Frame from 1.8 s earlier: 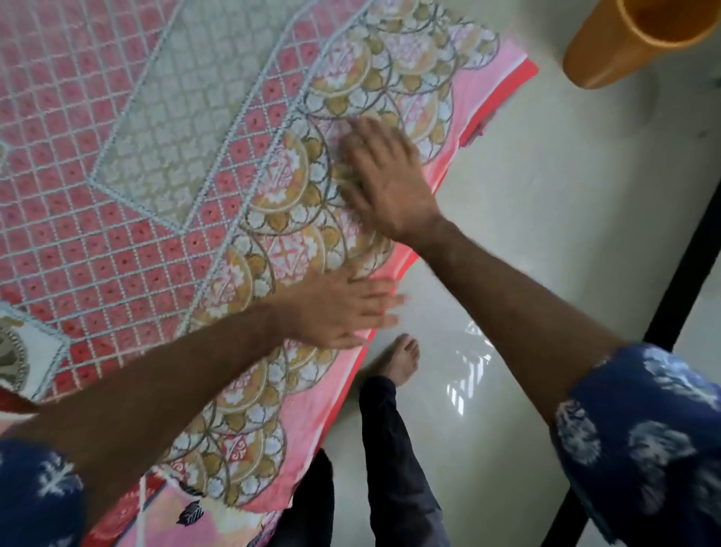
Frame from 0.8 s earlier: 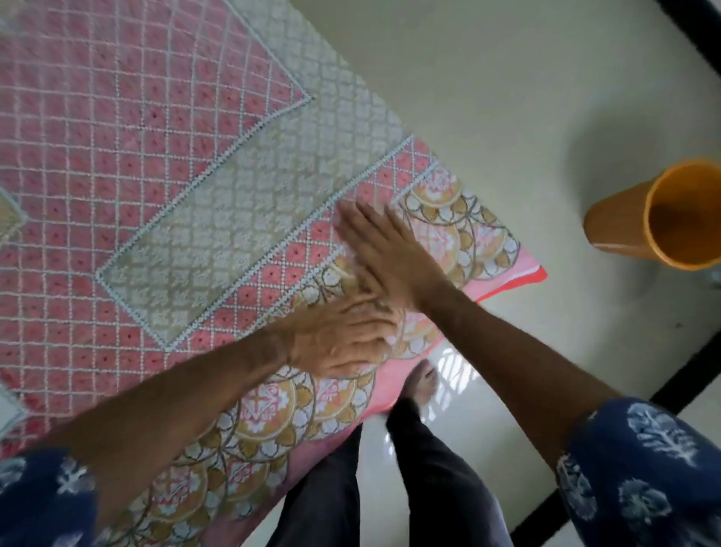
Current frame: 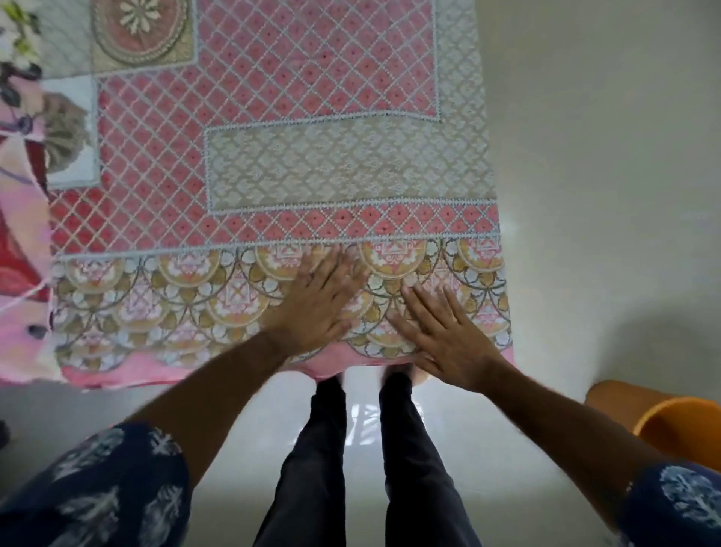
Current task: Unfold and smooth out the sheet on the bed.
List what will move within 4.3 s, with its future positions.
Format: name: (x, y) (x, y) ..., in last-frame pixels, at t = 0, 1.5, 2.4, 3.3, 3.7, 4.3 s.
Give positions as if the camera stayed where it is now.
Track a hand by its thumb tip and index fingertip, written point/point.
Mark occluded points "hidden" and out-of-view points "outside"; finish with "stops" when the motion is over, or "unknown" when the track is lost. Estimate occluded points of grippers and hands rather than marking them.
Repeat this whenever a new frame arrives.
pink lattice-patterned sheet: (276, 124) (235, 109) (235, 109) (261, 161) (245, 186) (256, 193)
left hand: (358, 316)/(362, 267) (327, 280)/(249, 82) (139, 349)/(140, 294) (81, 360)/(76, 362) (33, 382)/(39, 386) (61, 386)/(62, 385)
right hand: (407, 354)/(395, 310) (547, 210)/outside (271, 357)/(294, 291) (240, 390)/(253, 371) (191, 385)/(207, 407) (264, 360)/(273, 355)

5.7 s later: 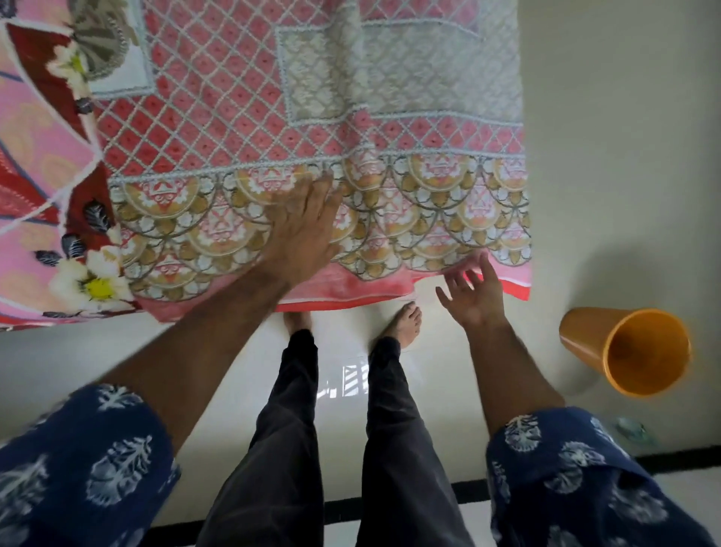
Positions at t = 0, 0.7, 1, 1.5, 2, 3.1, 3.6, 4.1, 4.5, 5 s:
pink lattice-patterned sheet: (304, 113) (356, 99) (345, 88) (312, 57) (360, 22) (336, 10) outside outside outside outside
left hand: (338, 246)/(335, 189) (363, 249)/(361, 174) (354, 253)/(361, 179) (406, 170)/(387, 101) (396, 163)/(383, 89) (457, 57)/(427, 57) (453, 59)/(447, 57) (477, 4)/(445, 4) outside outside
right hand: (464, 263)/(455, 272) (514, 252)/(508, 259) (534, 252)/(534, 262) (521, 175)/(532, 177) (592, 148)/(597, 161) outside outside outside outside outside

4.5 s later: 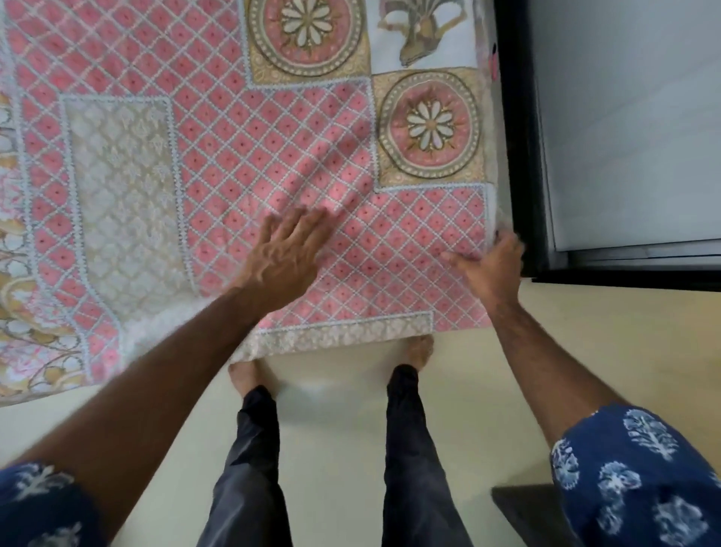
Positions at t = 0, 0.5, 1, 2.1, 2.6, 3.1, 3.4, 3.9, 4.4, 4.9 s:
pink lattice-patterned sheet: (225, 169) (260, 158) (272, 151) (255, 142) (249, 141) (268, 120) (265, 126) (266, 115) (260, 132) (243, 136)
left hand: (320, 259)/(324, 218) (367, 254)/(343, 204) (405, 246)/(400, 203) (454, 211)/(447, 176) (432, 180)/(423, 103) (458, 89)/(436, 42) (468, 27)/outside (469, 25)/outside (469, 27)/outside (369, 87)/(335, 65)
right hand: (434, 256)/(480, 237) (481, 274)/(502, 281) (495, 286)/(495, 278) (505, 184)/(504, 182) (491, 23)/(469, 67) outside/(481, 23) outside outside outside (412, 33)/(390, 3)

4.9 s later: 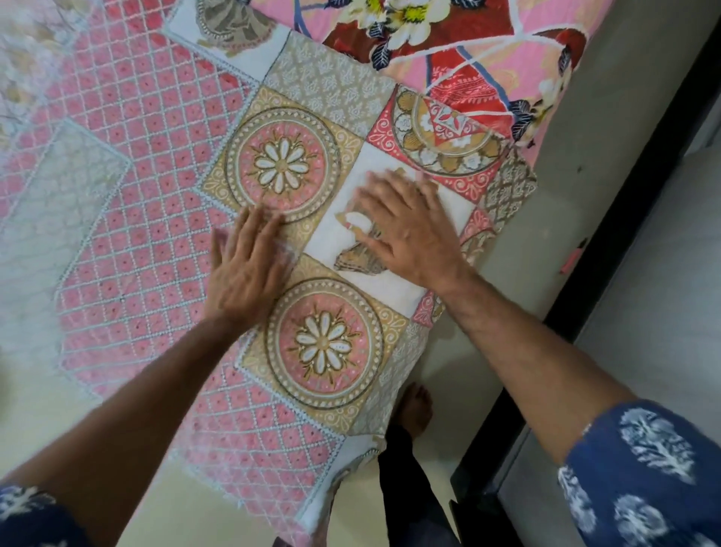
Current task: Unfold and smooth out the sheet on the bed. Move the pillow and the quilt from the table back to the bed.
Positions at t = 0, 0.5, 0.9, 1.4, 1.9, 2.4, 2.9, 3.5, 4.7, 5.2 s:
pink lattice-patterned sheet: (191, 214) (186, 240) (171, 276) (167, 276) (153, 265) stops
left hand: (283, 255)/(274, 215) (303, 370)/(305, 319) (241, 443)/(257, 399) (210, 493)/(227, 445) outside/(19, 535) outside unknown
right hand: (365, 230)/(367, 189) (361, 238)/(375, 186) (380, 472)/(340, 441) (261, 456)/(246, 398) outside/(126, 513) outside unknown

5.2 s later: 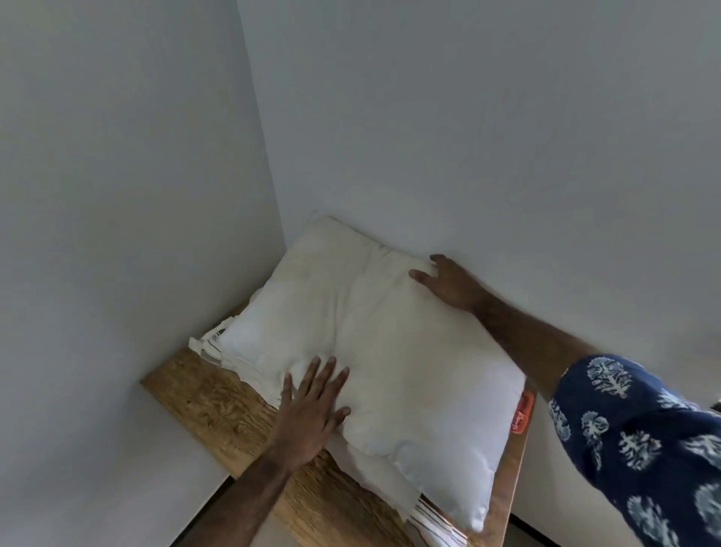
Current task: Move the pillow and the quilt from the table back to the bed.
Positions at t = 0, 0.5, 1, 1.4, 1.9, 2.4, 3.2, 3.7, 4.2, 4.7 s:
white pillow: (377, 355) (375, 363) (551, 399) outside hidden hidden hidden hidden hidden hidden
left hand: (346, 405)/(343, 368) (313, 418)/(305, 410) (419, 416)/(399, 386) outside unknown
right hand: (410, 272)/(433, 262) (400, 273)/(404, 268) outside/(706, 393) unknown

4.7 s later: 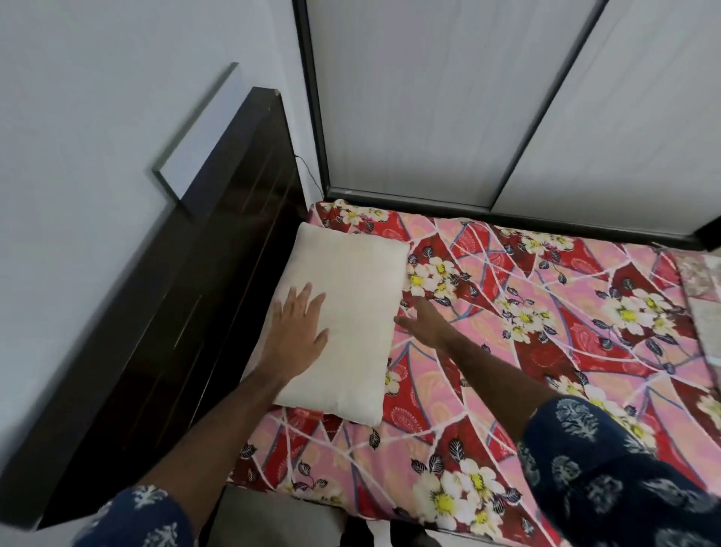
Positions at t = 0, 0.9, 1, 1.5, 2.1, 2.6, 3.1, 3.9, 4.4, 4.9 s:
white pillow: (338, 316) (409, 315) stops
left hand: (328, 325)/(321, 290) outside outside unknown
right hand: (391, 319)/(404, 304) outside outside unknown

